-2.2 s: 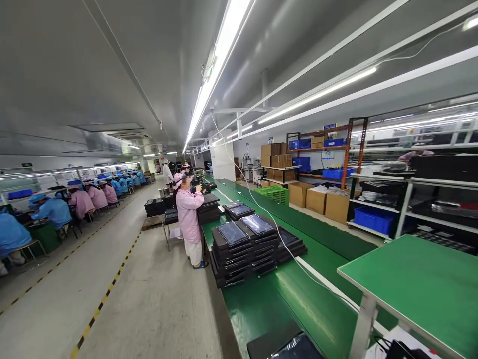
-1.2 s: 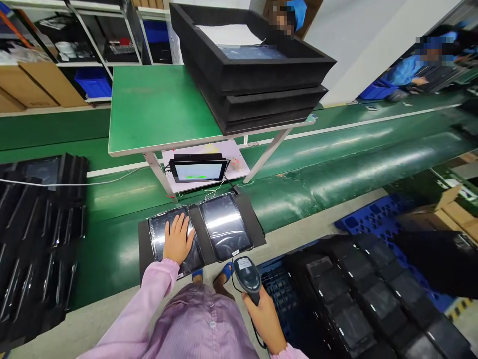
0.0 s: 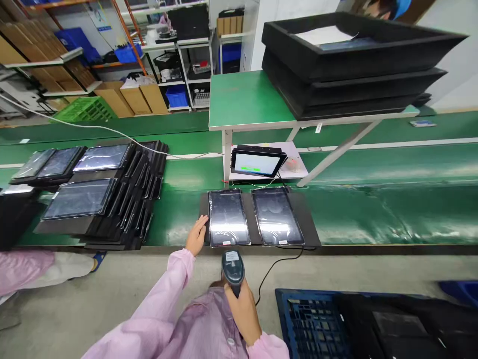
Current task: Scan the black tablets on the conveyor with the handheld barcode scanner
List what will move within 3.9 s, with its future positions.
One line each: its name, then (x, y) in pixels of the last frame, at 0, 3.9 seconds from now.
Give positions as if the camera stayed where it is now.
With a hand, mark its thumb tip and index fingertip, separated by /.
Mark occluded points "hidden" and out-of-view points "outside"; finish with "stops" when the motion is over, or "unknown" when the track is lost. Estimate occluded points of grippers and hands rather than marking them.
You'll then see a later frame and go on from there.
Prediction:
handheld barcode scanner: (233, 270) (291, 255)
black foam tray with two tablets: (254, 218) (365, 216)
left hand: (204, 225)/(210, 217) (219, 240)/(212, 224)
right hand: (228, 282)/(228, 274) (289, 264)/(287, 261)

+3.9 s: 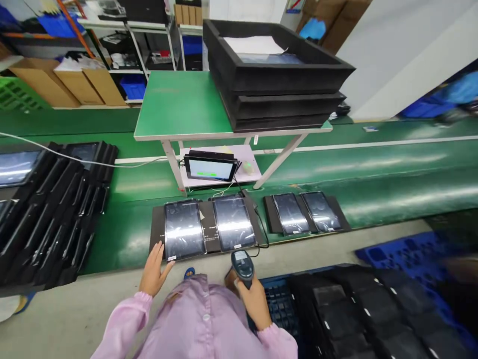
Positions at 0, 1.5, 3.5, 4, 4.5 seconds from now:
handheld barcode scanner: (243, 266) (181, 284) hidden hidden hidden
black foam tray with two tablets: (208, 226) (208, 226) (308, 208) (317, 212) (314, 212)
black foam tray with two tablets: hidden hidden (245, 192) (245, 192) (215, 213)
left hand: (173, 260)/(165, 243) (166, 263)/(173, 250) (269, 219)/(260, 211) (271, 229)/(264, 222) (195, 236)/(192, 234)
right hand: (239, 277)/(239, 272) (175, 299)/(179, 289) unknown

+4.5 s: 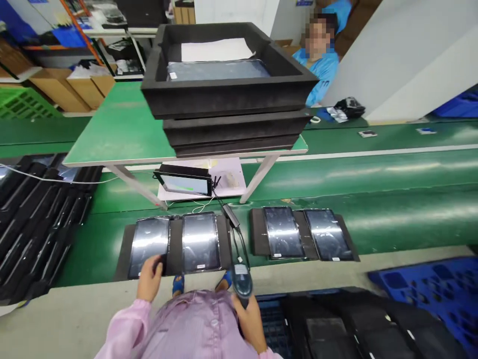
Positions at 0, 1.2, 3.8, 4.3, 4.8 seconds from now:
handheld barcode scanner: hidden (177, 301) (390, 259) (305, 275) (224, 289)
black foam tray with two tablets: (175, 244) (173, 253) (293, 230) (311, 236) (308, 234)
black foam tray with two tablets: hidden hidden (214, 224) (214, 224) (180, 244)
left hand: (163, 261)/(163, 256) (138, 278)/(141, 264) (247, 234)/(240, 223) (255, 246)/(249, 233) (149, 270)/(151, 261)

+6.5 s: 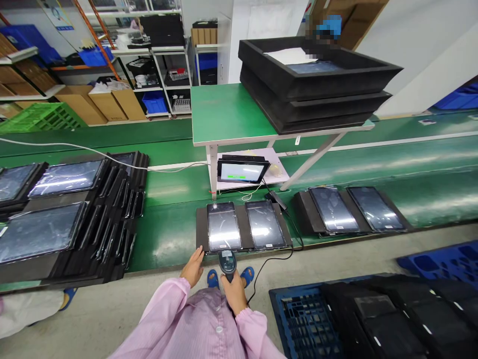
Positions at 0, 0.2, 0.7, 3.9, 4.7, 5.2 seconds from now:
handheld barcode scanner: (228, 264) (228, 264) (228, 264) (269, 263) (241, 265) (224, 267)
left hand: (198, 268)/(205, 251) (198, 268)/(205, 251) (198, 268)/(205, 251) (194, 266)/(192, 257) (192, 271)/(193, 260) (194, 274)/(194, 262)
right hand: (225, 274)/(224, 270) (224, 274)/(224, 270) (225, 274)/(225, 270) (265, 270)/(266, 269) unknown

